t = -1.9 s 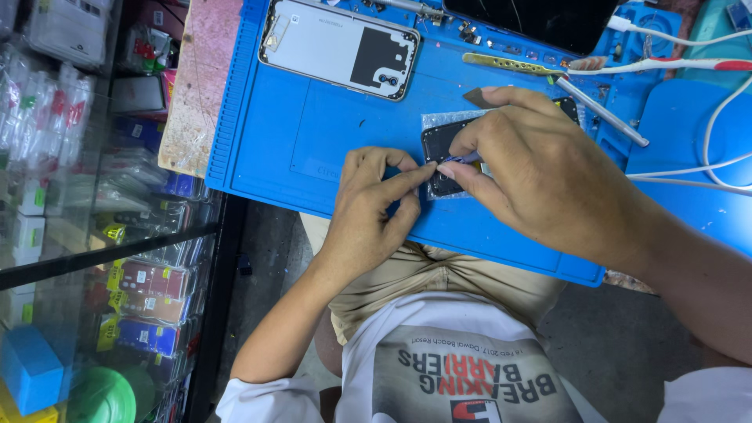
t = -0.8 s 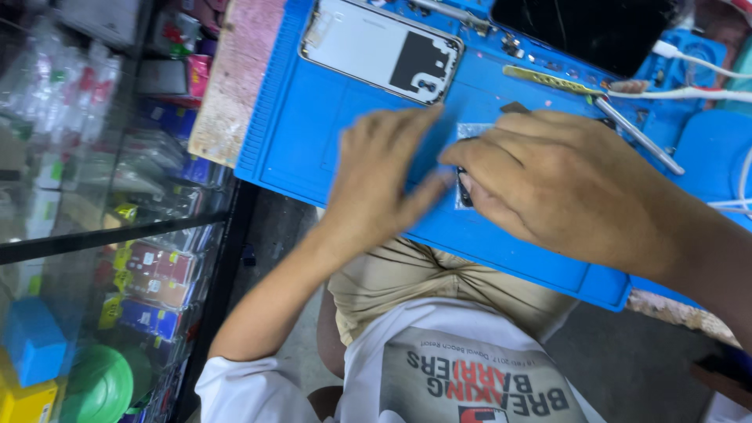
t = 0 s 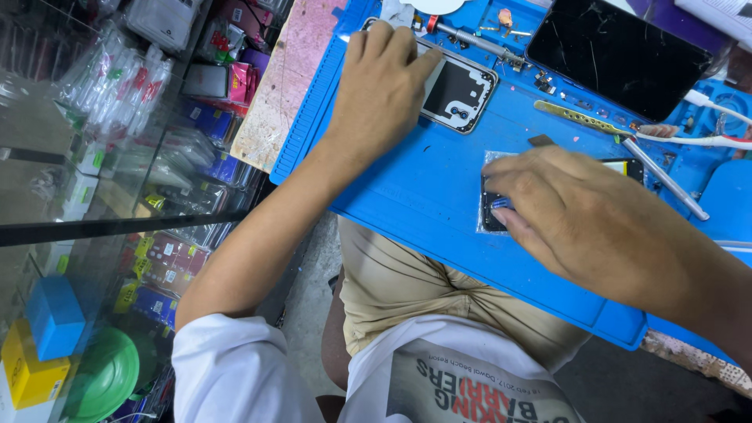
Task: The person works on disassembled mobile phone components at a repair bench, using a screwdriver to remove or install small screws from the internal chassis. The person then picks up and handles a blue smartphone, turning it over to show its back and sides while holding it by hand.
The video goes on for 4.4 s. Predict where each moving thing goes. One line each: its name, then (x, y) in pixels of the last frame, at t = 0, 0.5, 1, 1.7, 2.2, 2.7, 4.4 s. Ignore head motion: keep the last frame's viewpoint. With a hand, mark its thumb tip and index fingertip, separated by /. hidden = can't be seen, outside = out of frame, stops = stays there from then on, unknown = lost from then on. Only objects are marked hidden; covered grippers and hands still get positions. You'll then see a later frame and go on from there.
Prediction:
blue precision screwdriver: (501, 204) hidden hidden hidden (590, 218) (562, 223) (547, 197)
left hand: (415, 77)/(435, 49) (440, 50)/(437, 30) (454, 91)/(442, 68) (491, 191)/(494, 187) (473, 185)/(486, 189) (462, 187)/(473, 193) (496, 245)/(490, 230)
right hand: (498, 225)/(504, 195) (487, 224)/(499, 206) (482, 224)/(495, 205) (490, 216)/(523, 204) (573, 233)/(628, 222) (559, 243)/(613, 241) (523, 206)/(536, 178)

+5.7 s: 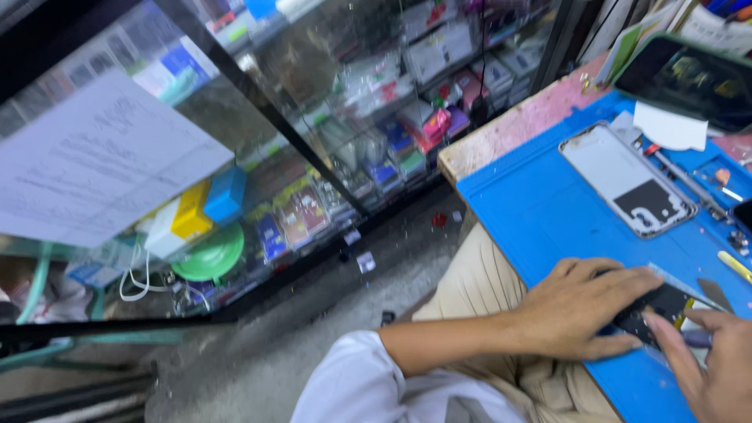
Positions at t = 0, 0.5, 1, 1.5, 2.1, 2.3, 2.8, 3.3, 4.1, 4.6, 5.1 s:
blue precision screwdriver: (696, 337) (687, 339) (691, 338) (683, 338) outside outside outside outside hidden hidden hidden
left hand: (633, 354)/(652, 284) (633, 353)/(649, 284) (638, 352)/(649, 284) (632, 348)/(645, 281) outside (403, 386)/outside (618, 165)/(622, 154) (576, 151)/(586, 151) (594, 155)/(590, 153) (591, 153)/(587, 141) (703, 204)/(700, 220)
right hand: (655, 339)/(678, 318) (652, 336)/(673, 326) (655, 331)/(698, 319) (650, 333)/(683, 330) (750, 355)/outside (734, 357)/outside outside outside unknown

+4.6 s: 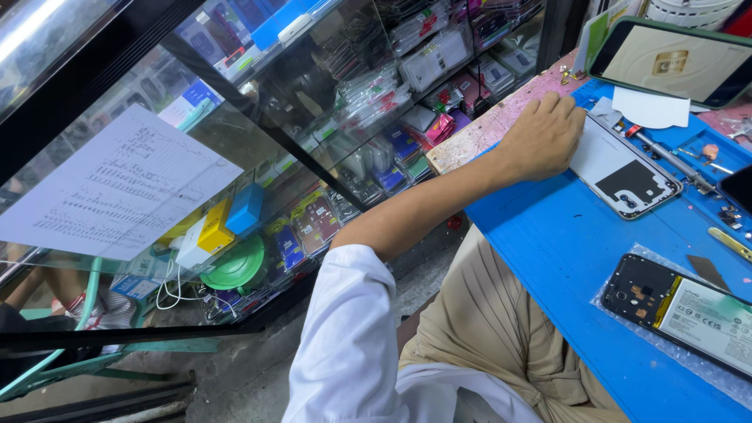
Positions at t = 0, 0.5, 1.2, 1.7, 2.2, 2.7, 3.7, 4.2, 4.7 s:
blue precision screwdriver: hidden hidden outside outside (701, 297) hidden hidden hidden hidden
left hand: (579, 135)/(575, 124) (685, 177)/(690, 194) (676, 191)/(697, 205) (670, 217)/(689, 226) (614, 305)/(655, 295) (607, 309)/(641, 297) (700, 70)/(730, 22) unknown

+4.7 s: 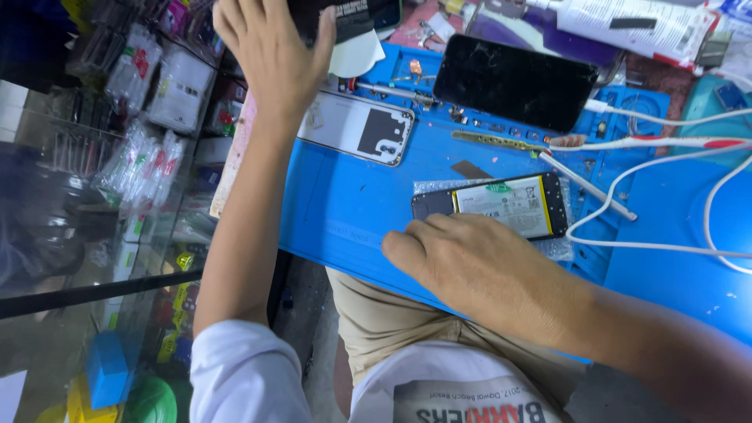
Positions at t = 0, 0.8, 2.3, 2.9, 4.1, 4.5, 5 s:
left hand: (319, 12)/outside (417, 263)/(397, 188) (416, 262)/(393, 192) (441, 257)/(412, 178) (401, 232)/(373, 197) (392, 221)/(387, 189) (396, 213)/(399, 180)
right hand: (429, 260)/(417, 249) (398, 260)/(405, 236) (396, 261)/(388, 243) (455, 156)/(435, 115) (406, 346)/(372, 321) (382, 271)/(356, 245) (397, 252)/(368, 235)

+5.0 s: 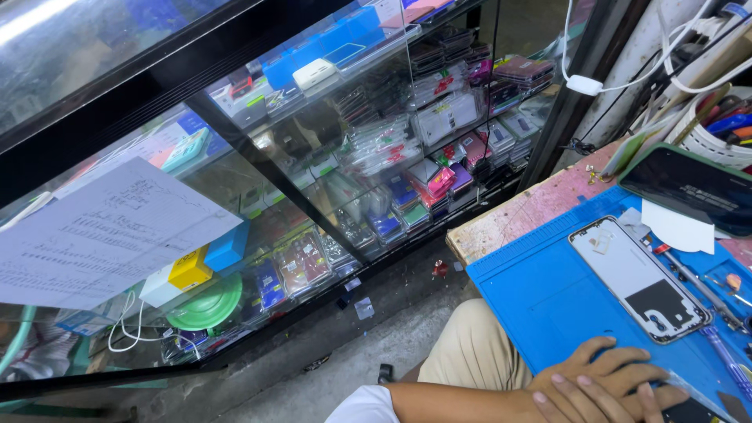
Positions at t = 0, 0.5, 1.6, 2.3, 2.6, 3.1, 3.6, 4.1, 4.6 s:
small SIM card tray: (598, 242) (598, 242) (598, 242) (598, 242) (598, 242) (598, 242) (598, 242) (605, 243) (608, 319)
left hand: (643, 405)/(679, 387) (639, 418)/(668, 391) outside/(675, 392) outside/(686, 396) outside/(696, 395) outside/(700, 400) (623, 262)/(616, 242) (608, 255)/(596, 244) (605, 323)/(600, 312)
right hand: (561, 412)/(553, 375) outside/(539, 396) outside/(537, 406) outside/(546, 410) outside outside outside outside outside

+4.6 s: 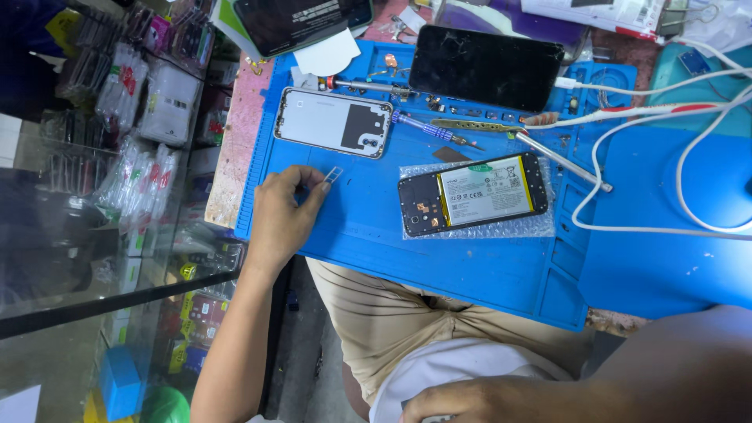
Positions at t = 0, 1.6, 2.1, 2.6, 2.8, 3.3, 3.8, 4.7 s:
small SIM card tray: (333, 175) (295, 124) stops
blue smartphone: hidden hidden hidden outside outside (271, 179) (255, 166) (255, 180)
translucent phone case: hidden hidden hidden outside outside (273, 182) (256, 169) (257, 176)
left hand: (325, 184)/(318, 180) outside unknown
right hand: outside (390, 265)/(359, 243) (466, 199)/(443, 178) (431, 218)/(401, 202) (374, 222)/(351, 191) (312, 200)/(306, 170) (342, 196)/(299, 151) (331, 207)/(293, 179)

